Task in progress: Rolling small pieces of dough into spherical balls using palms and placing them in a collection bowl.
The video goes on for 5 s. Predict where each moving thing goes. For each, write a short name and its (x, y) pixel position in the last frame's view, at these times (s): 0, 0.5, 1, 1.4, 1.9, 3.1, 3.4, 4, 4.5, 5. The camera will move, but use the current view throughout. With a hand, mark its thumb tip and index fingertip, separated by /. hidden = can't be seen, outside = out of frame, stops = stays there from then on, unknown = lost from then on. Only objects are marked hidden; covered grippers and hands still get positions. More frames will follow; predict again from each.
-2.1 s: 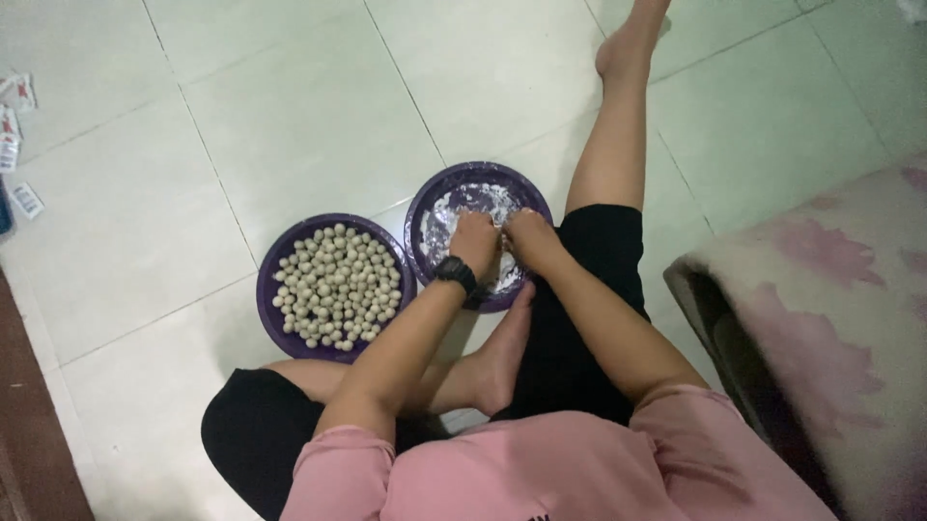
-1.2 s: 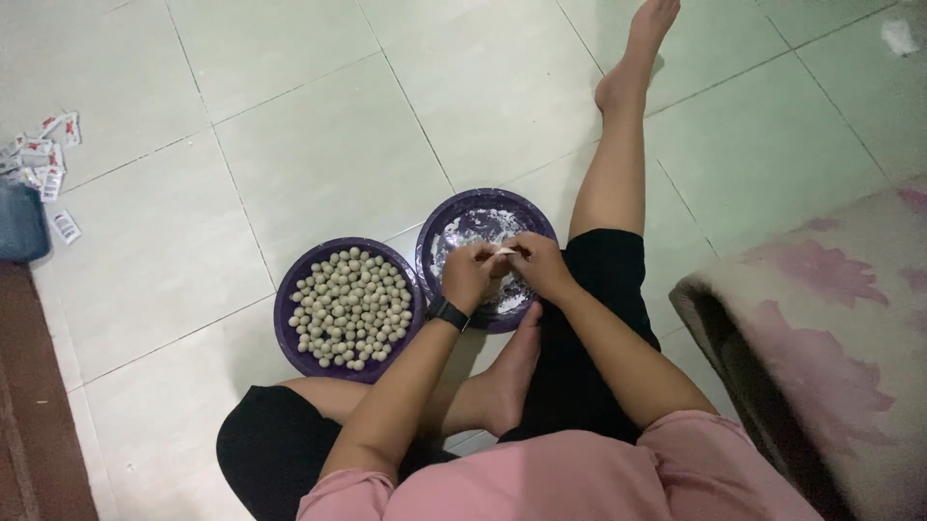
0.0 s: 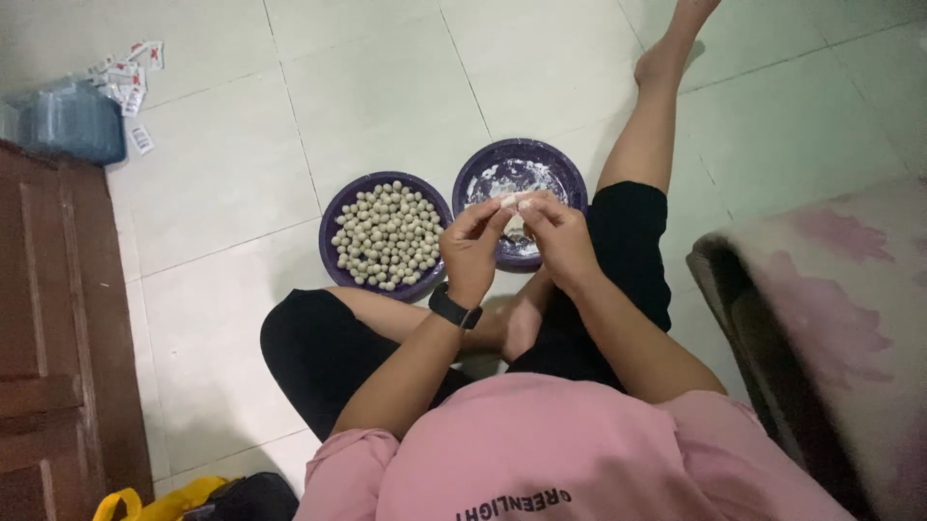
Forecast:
small piece of pale dough: (511, 203) (515, 237) hidden hidden hidden hidden hidden hidden (505, 288) hidden
left hand: (510, 212)/(503, 202) (504, 232)/(458, 179) (449, 210)/(461, 176) (490, 215)/(487, 180) (457, 227)/(445, 173) (475, 240)/(451, 190) (431, 251)/(427, 189) (436, 274)/(423, 185) (460, 279)/(443, 201) (427, 269)/(413, 186)
right hand: (521, 207)/(518, 210) (518, 245)/(515, 221) (480, 273)/(466, 256) (488, 226)/(486, 137) (518, 249)/(491, 147) (504, 277)/(476, 182) (485, 262)/(457, 162) (521, 317)/(474, 214) (541, 278)/(502, 156) (524, 307)/(479, 179)

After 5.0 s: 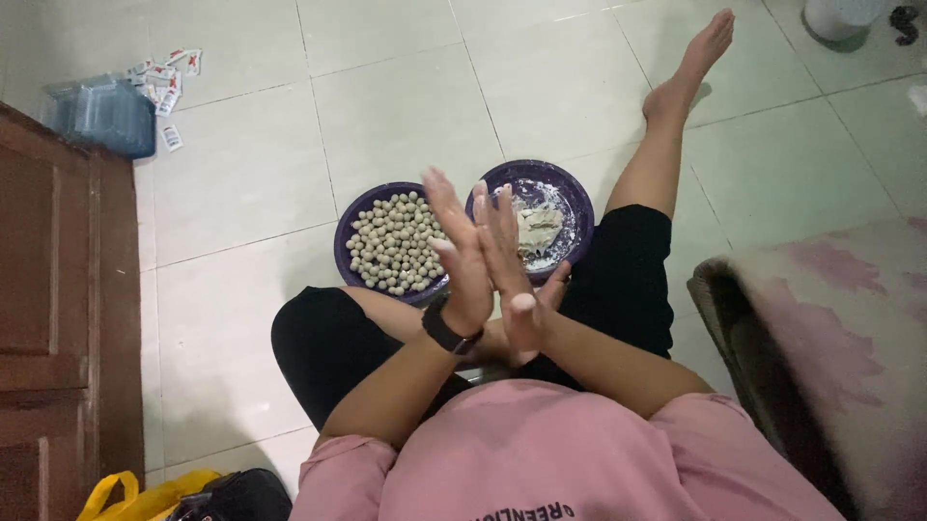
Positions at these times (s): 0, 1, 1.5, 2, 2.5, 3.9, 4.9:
left hand: (440, 254)/(432, 180) (457, 257)/(439, 164) (464, 269)/(465, 182) (437, 253)/(435, 168) (461, 269)/(469, 190) (466, 269)/(465, 181) (463, 247)/(476, 179)
right hand: (533, 283)/(498, 167) (549, 246)/(507, 144) (561, 244)/(513, 142) (546, 284)/(500, 177) (554, 269)/(511, 162) (549, 234)/(533, 136) (549, 248)/(530, 148)

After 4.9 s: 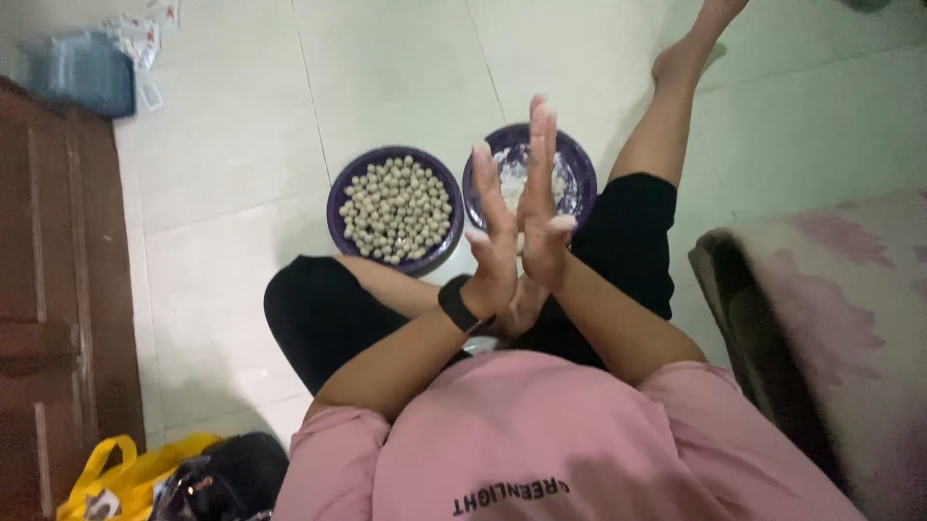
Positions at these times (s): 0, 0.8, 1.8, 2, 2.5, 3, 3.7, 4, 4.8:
small piece of pale dough: (520, 242) hidden (499, 242) (497, 246) (499, 239) (497, 244) (494, 250) (494, 248) (514, 230)
left hand: (461, 229)/(473, 156) (439, 240)/(446, 145) (433, 235)/(447, 140) (437, 232)/(448, 140) (431, 240)/(440, 143) (430, 234)/(444, 140) (423, 229)/(437, 132) (427, 236)/(439, 138) (445, 238)/(460, 145)
right hand: (551, 231)/(532, 123) (546, 243)/(537, 122) (535, 252)/(505, 159) (562, 251)/(524, 126) (538, 279)/(505, 151) (536, 269)/(508, 145) (513, 277)/(497, 158) (517, 279)/(493, 158) (546, 229)/(512, 113)

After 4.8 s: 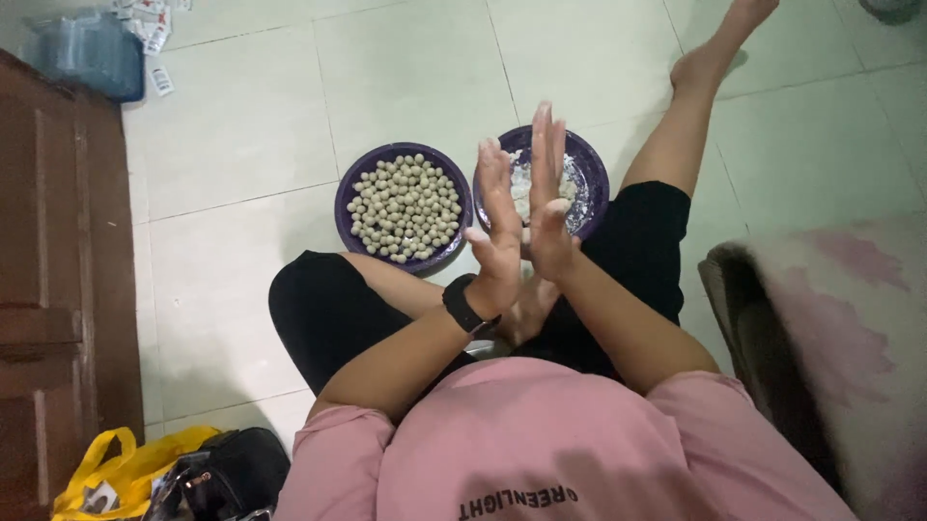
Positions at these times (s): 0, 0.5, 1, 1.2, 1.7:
small piece of pale dough: (526, 234) (529, 244) (532, 255) (515, 268) (536, 258)
left hand: (456, 240)/(474, 147) (447, 241)/(453, 150) (476, 256)/(479, 166) (454, 250)/(463, 157) (484, 261)/(488, 171)
right hand: (559, 235)/(529, 118) (564, 248)/(544, 168) (580, 258)/(544, 139) (538, 299)/(515, 183) (507, 287)/(504, 200)

